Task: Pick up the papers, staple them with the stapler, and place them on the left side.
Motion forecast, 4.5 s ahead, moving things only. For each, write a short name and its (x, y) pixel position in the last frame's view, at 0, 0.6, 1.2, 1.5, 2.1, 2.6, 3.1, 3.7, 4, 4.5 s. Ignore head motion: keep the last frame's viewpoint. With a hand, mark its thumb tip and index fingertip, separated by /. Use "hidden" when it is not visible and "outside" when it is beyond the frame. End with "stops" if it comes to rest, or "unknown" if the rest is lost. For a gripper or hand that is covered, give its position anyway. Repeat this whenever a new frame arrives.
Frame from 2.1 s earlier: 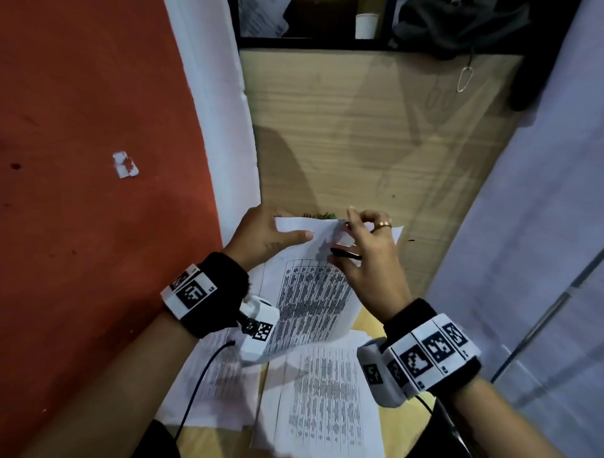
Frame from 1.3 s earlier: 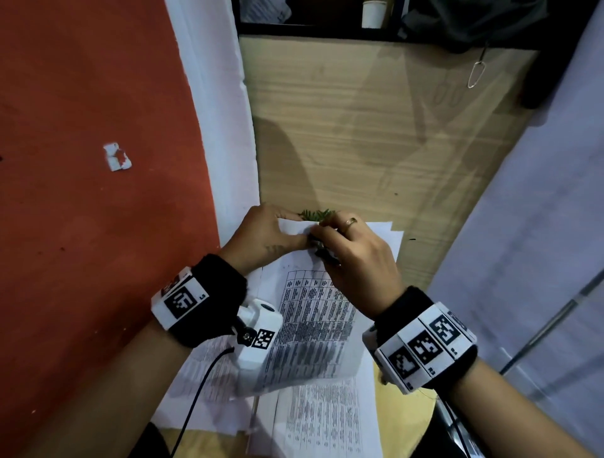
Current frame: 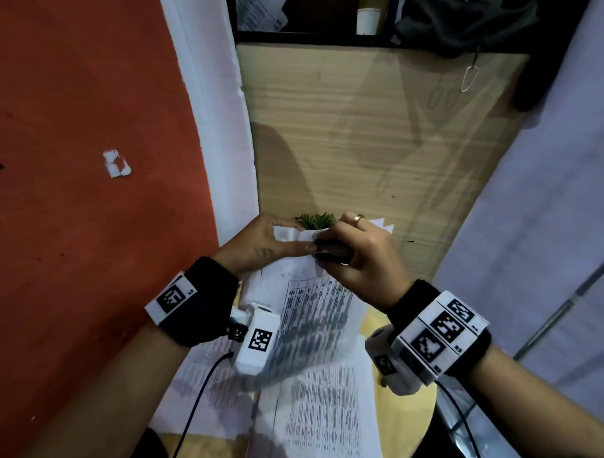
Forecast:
black staple remover: (333, 250) (350, 245) (344, 301) (358, 285) (363, 267) (361, 268) (348, 262) (342, 262) stops
printed sheets with bold table: (310, 307) (320, 285) (303, 295) (303, 297) (311, 291) (318, 303) (322, 319) (319, 324) (320, 327) (320, 340)
left hand: (322, 247)/(321, 233) (328, 229)/(323, 233) (313, 246)/(301, 236) (310, 252)/(304, 242) (281, 235)/(266, 221) (335, 255)/(320, 248) (331, 251)/(319, 247) (337, 254)/(322, 249) (336, 258)/(323, 255) (331, 261)/(323, 255)
right hand: (321, 256)/(322, 241) (324, 243)/(339, 237) (330, 311)/(341, 290) (344, 299)/(346, 276) (346, 293)/(344, 258) (342, 296)/(341, 261) (327, 267)/(331, 239) (334, 265)/(322, 242) (334, 264)/(326, 245) (332, 268)/(328, 251)

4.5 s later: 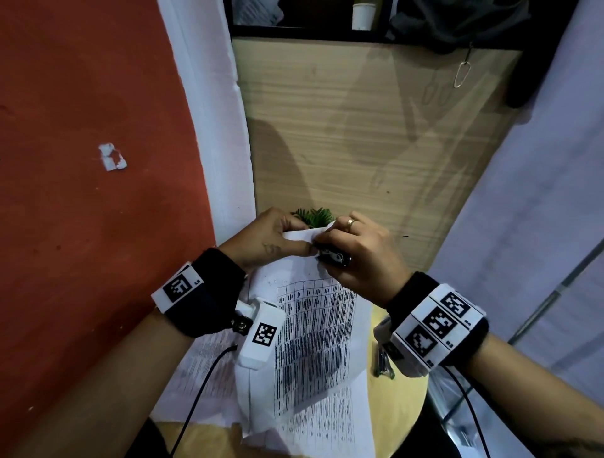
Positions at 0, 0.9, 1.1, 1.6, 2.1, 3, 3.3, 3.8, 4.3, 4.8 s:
black staple remover: (332, 254) (354, 269) (353, 283) (344, 272) (357, 268) (339, 387) (340, 388) (337, 387) (355, 361) (368, 314)
printed sheets with bold table: (311, 326) (294, 302) (288, 291) (296, 285) (296, 278) (218, 331) (253, 298) (216, 389) stops
printed sheets with fine table: (326, 430) (326, 430) (326, 430) (326, 430) (326, 430) (326, 430) (326, 430) (326, 430) (332, 312) (339, 303)
left hand: (323, 250)/(315, 245) (301, 241)/(291, 246) (299, 241)/(285, 249) (296, 244)/(285, 244) (272, 274)/(256, 255) (177, 326)/(169, 318) (248, 319)/(244, 323) (294, 338)/(280, 351) (291, 332)/(290, 329) (284, 308)/(286, 305)
right hand: (324, 258)/(320, 241) (331, 282)/(341, 262) (334, 296)/(340, 279) (330, 296)/(328, 265) (354, 284)/(343, 262) (324, 392)/(330, 404) (327, 384)/(334, 396) (329, 387)/(338, 390) (346, 364)/(351, 361) (374, 323)/(366, 307)

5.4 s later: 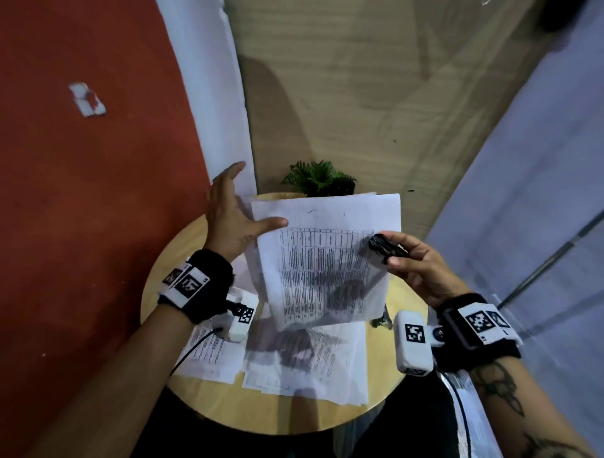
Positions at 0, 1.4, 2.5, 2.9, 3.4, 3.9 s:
black staple remover: (387, 248) (328, 198) (328, 199) (330, 194) (339, 188) (351, 212)
printed sheets with fine table: (326, 262) (318, 259) (308, 274) (310, 290) (309, 288) (292, 252)
left hand: (285, 218)/(250, 167) (313, 180)/(313, 179) (319, 201)/(302, 203) (311, 198)/(307, 201) (313, 196)/(303, 194) (298, 195)/(292, 196)
right hand: (401, 267)/(384, 233) (313, 204)/(305, 170) (313, 197)/(308, 179) (314, 209)/(308, 184) (310, 199)/(317, 176) (332, 232)/(337, 200)

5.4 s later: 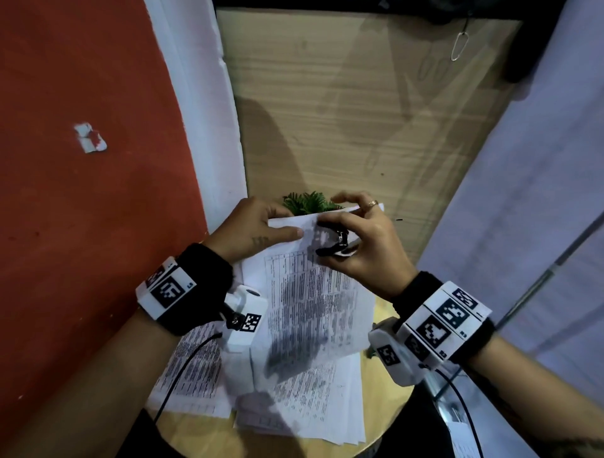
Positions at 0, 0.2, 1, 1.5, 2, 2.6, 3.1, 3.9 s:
black staple remover: (335, 239) (326, 239) (323, 244) (329, 237) (360, 243) (338, 234) (324, 241) (351, 255)
printed sheets with fine table: (307, 297) (303, 306) (300, 321) (301, 320) (299, 309) (295, 303) (292, 299) (281, 278)
left hand: (303, 231)/(296, 237) (310, 231)/(308, 230) (318, 249)/(313, 240) (310, 236)/(308, 237) (306, 236)/(295, 235) (306, 232)/(301, 240) (300, 225)/(300, 228) (280, 235)/(278, 237)
right hand: (315, 255)/(316, 221) (311, 247)/(309, 216) (313, 250)/(307, 226) (307, 248)/(308, 223) (346, 246)/(351, 234) (307, 233)/(311, 238) (301, 227)/(304, 233) (324, 258)/(336, 235)

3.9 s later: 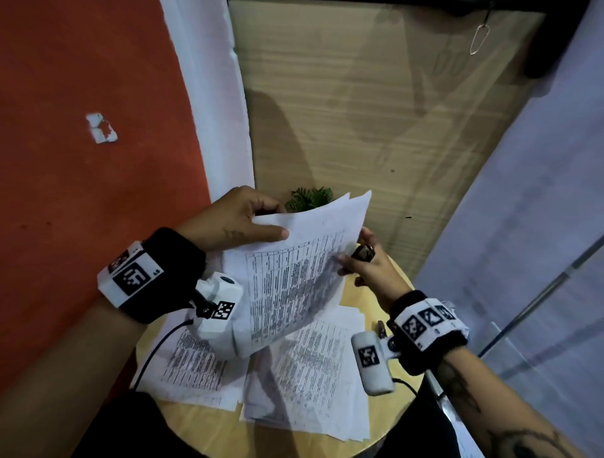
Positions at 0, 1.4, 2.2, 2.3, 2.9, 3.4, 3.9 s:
black staple remover: (363, 253) (333, 374) (331, 376) (330, 378) (336, 370) (354, 276) (360, 252)
printed sheets with fine table: (293, 274) (196, 334) (204, 346) stops
printed sheets with faint text: (310, 373) (310, 373) (310, 373) (310, 373) (309, 368) (314, 332) (319, 299)
left hand: (294, 231)/(291, 233) (160, 323)/(155, 318) (308, 340)/(278, 312) (306, 327)/(282, 326) (297, 322)/(291, 318) (298, 307)/(296, 290) (303, 260)/(290, 237)
right hand: (336, 255)/(348, 232) (325, 375)/(325, 374) (334, 375)/(330, 378) (335, 376)/(331, 379) (334, 370)/(338, 368) (348, 279)/(344, 272) (351, 253)/(349, 250)

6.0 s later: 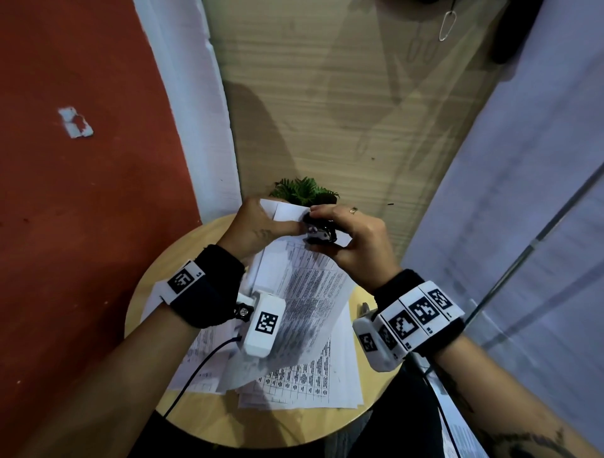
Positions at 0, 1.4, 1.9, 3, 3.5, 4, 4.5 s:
black staple remover: (320, 230) (331, 223) (320, 230) (330, 242) (332, 240) (340, 234) (341, 231)
printed sheets with faint text: (297, 293) (315, 277) (297, 258) (291, 242) (295, 254) (294, 257) (301, 255)
left hand: (314, 227)/(306, 207) (310, 223)/(310, 213) (315, 215)/(307, 211) (299, 208)/(292, 202) (303, 220)/(286, 207) (280, 219)/(269, 196) (321, 229)/(309, 216)
right hand: (307, 244)/(311, 214) (313, 235)/(321, 212) (316, 233)/(315, 217) (320, 244)/(321, 231) (326, 251)/(325, 233) (332, 255)/(326, 225) (331, 254)/(330, 221)

